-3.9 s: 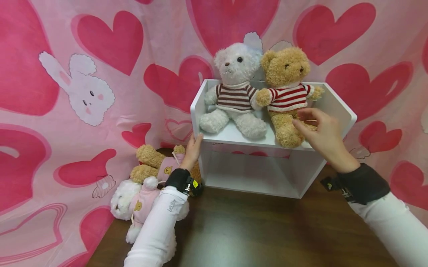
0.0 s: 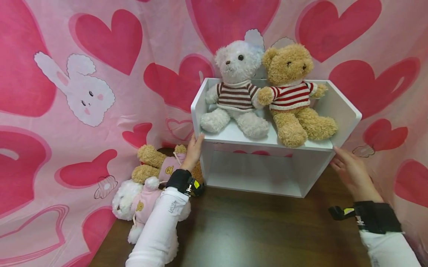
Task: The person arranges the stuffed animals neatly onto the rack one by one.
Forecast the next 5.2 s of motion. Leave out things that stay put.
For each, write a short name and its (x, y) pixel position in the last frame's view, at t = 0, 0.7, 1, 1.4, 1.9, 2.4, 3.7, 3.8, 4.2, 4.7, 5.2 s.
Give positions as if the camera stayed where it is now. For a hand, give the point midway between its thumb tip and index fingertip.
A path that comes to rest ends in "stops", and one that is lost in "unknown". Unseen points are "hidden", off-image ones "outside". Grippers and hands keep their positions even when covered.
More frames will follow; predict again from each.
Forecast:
left hand: (200, 129) (200, 129) (200, 129) (200, 129) (202, 130) (204, 139) (176, 170) (173, 169) (163, 170) (153, 176) (146, 184)

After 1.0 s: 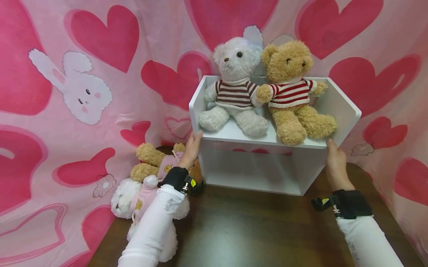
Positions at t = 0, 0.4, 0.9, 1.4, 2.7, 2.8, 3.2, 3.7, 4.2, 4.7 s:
left hand: (199, 127) (198, 128) (200, 129) (202, 138) (174, 169) (172, 167) (162, 169) (152, 175) (144, 182) (139, 190)

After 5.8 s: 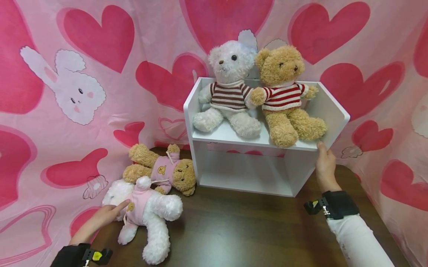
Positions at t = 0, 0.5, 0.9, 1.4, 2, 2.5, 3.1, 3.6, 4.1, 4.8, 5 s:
white teddy bear in pink hoodie: (141, 207) (141, 207) (141, 207) (141, 207) (141, 206) (141, 206) (141, 205) (141, 206) (139, 204) (139, 193) (140, 192)
left hand: (119, 211) (125, 213) (126, 212) (127, 208) (132, 203) (132, 204) (134, 204) (133, 206) (131, 208) (130, 194) (133, 192)

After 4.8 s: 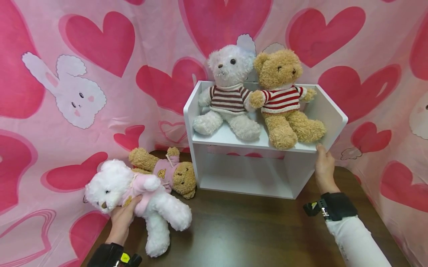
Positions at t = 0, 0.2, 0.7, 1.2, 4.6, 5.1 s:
white teddy bear in pink hoodie: (139, 197) (140, 195) (147, 194) (154, 192) (215, 172) (219, 170)
left hand: (130, 197) (133, 195) (141, 193) (149, 191) (210, 190) unknown

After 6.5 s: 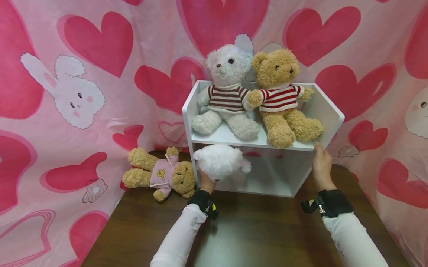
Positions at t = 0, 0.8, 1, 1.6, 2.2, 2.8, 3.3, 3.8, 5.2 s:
left hand: (215, 161) (216, 149) (217, 146) (218, 144) (214, 149) (214, 159) (225, 186) (214, 200) (182, 191)

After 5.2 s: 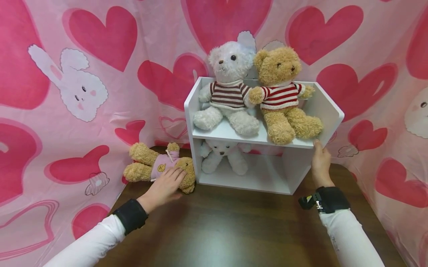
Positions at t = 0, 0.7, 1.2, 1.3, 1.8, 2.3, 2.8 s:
left hand: (183, 186) (176, 177) (174, 174) (173, 174) (173, 170) stops

